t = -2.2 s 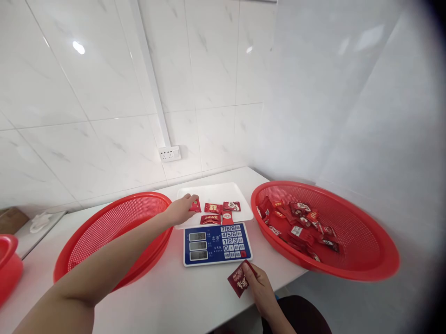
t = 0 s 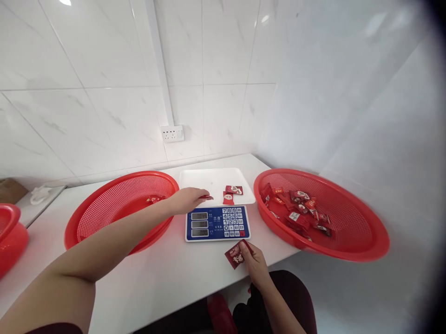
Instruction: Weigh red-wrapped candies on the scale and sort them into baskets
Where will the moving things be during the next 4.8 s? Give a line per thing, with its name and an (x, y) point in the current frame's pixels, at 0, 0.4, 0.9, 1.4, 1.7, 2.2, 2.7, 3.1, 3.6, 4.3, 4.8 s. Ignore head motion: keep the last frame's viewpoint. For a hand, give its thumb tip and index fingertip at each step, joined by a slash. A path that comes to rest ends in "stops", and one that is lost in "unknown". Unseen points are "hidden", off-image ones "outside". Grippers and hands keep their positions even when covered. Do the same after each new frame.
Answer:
long red candy packet: (206, 198) (168, 189) (161, 195) hidden hidden hidden hidden hidden hidden hidden hidden
small red candy with white circle: (229, 198) (229, 198) (229, 198) (229, 198) (229, 198) (229, 198) (225, 202) (223, 196) (169, 193) hidden hidden
maroon square snack packet: (236, 255) (236, 254) (236, 254) (236, 254) (235, 256) (235, 254) (235, 256) (235, 255) (236, 256) (229, 254) (226, 250)
left hand: (206, 198)/(210, 198) (166, 189)/(171, 188) (159, 197)/(164, 195) (161, 196)/(165, 194) (176, 194)/(179, 192) (229, 209)/(236, 198) (227, 207)/(227, 207) (219, 198)/(224, 198) (168, 187)/(172, 186) (234, 259)/(235, 257) (228, 252)/(230, 256)
right hand: (240, 241)/(240, 256) (240, 242)/(240, 257) (240, 242)/(241, 257) (239, 242)/(239, 257) (239, 242)/(241, 258) (239, 243)/(240, 257) (239, 242)/(242, 258) (240, 242)/(241, 258) (240, 242)/(241, 258) (234, 239)/(236, 253) (234, 194)/(229, 184)

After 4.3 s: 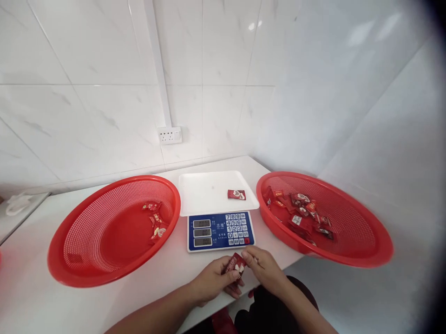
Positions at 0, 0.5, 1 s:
dark red candy with white print: (237, 195) (234, 193) (215, 186)
left hand: (243, 272)/(243, 268) (236, 265)/(237, 267) (236, 265)/(238, 267)
right hand: (241, 250)/(243, 263) (237, 199)/(231, 189) (214, 190)/(213, 182)

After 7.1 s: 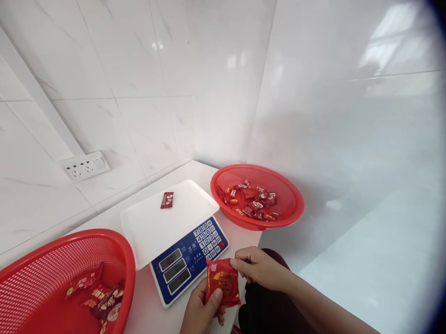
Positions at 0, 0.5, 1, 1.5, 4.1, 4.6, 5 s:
large red packet with gold circle: (223, 282) (224, 283) (219, 276) (193, 242) (159, 223) stops
left hand: (222, 286)/(225, 283) (218, 285)/(224, 293) (208, 284)/(221, 286) (217, 298)/(216, 314) (210, 278)/(214, 278) stops
right hand: (227, 262)/(244, 273) (232, 258)/(242, 273) (230, 255)/(235, 272) (203, 229)/(207, 246) (251, 222)/(235, 212) (261, 196)/(257, 197) (268, 215)/(258, 199)

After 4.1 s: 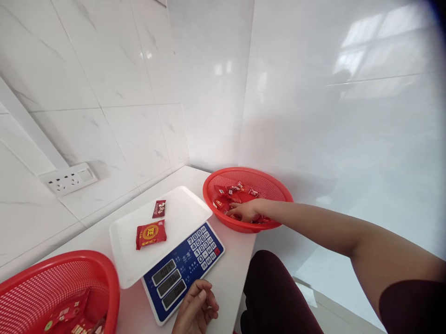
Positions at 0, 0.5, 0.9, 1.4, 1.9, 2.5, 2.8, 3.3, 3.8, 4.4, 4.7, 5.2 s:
handful of red candies: hidden hidden hidden hidden hidden hidden (239, 189) (200, 294) (205, 293) (203, 302) (204, 303) (205, 305)
red candy with white oval label: hidden hidden hidden hidden hidden hidden hidden hidden (213, 271) (178, 231) stops
left hand: (205, 288)/(209, 288) (205, 289)/(209, 287) (206, 288)/(209, 288) (206, 288)/(209, 288) (205, 289)/(209, 289) (205, 288)/(209, 289) (206, 290)/(210, 288) (197, 284)/(206, 274) (196, 285)/(201, 270) (203, 296)/(203, 281) (209, 308)/(202, 274) (211, 304)/(207, 277)
right hand: (245, 226)/(228, 217) (253, 199)/(249, 199) (261, 217)/(251, 202) (257, 205)/(249, 203) (249, 219)/(239, 205) (245, 210)/(242, 208) (237, 193)/(237, 192) (204, 304)/(185, 291) (209, 276)/(199, 265) (187, 237)/(183, 225) (208, 292)/(203, 290) (209, 282)/(205, 287)

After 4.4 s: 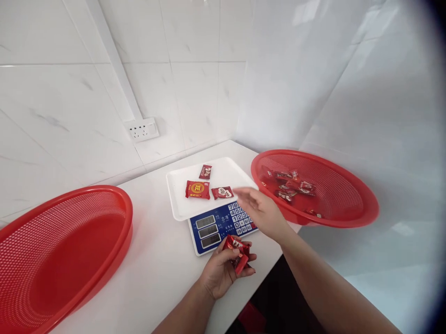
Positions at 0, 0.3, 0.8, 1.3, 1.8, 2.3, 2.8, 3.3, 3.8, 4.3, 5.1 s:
handful of red candies: (238, 253) (240, 255) (241, 256) (240, 258) (245, 260) (245, 252) (245, 249) (243, 258) (246, 262) (245, 261) (254, 268)
pinkish red candy packet: hidden hidden (244, 242) (235, 186) stops
red candy with dark label: hidden hidden hidden hidden hidden hidden (250, 249) (254, 256) (253, 223) (213, 173) (213, 173)
left hand: (239, 250)/(240, 239) (244, 260)/(240, 234) (246, 258)/(244, 238) (245, 255)/(244, 241) (255, 261)/(254, 246) (243, 249)/(243, 241) (240, 243)/(243, 249) (242, 244)/(250, 256) (242, 246)/(250, 257) (251, 255)/(253, 250) (263, 272)/(257, 263)
right hand: (238, 199)/(233, 188) (247, 249)/(240, 245) (249, 241)/(243, 244) (244, 204)/(239, 190) (248, 265)/(236, 255) (247, 254)/(239, 233) (251, 246)/(245, 244) (254, 263)/(267, 271) (254, 227)/(262, 239) (242, 229)/(234, 222) (249, 255)/(262, 270)

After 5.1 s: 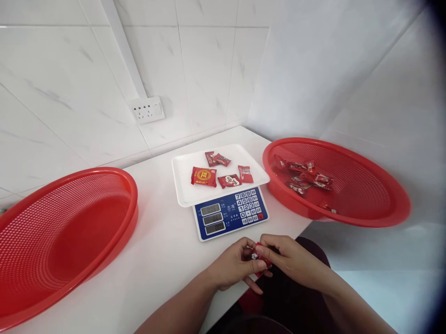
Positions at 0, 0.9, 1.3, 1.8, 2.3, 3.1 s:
handful of red candies: (259, 259) (255, 253) (257, 257) (251, 243) stops
red candy with white oval label: (229, 181) (229, 181) (229, 181) (229, 181) (224, 176) (209, 169)
left hand: (269, 264)/(262, 254) (258, 251)/(253, 268) (254, 246)/(264, 274) (244, 232)/(258, 248) stops
right hand: (255, 246)/(267, 262) (254, 244)/(264, 266) (253, 247)/(260, 270) (250, 192)/(251, 198) (226, 182)/(219, 172) (206, 177)/(205, 169)

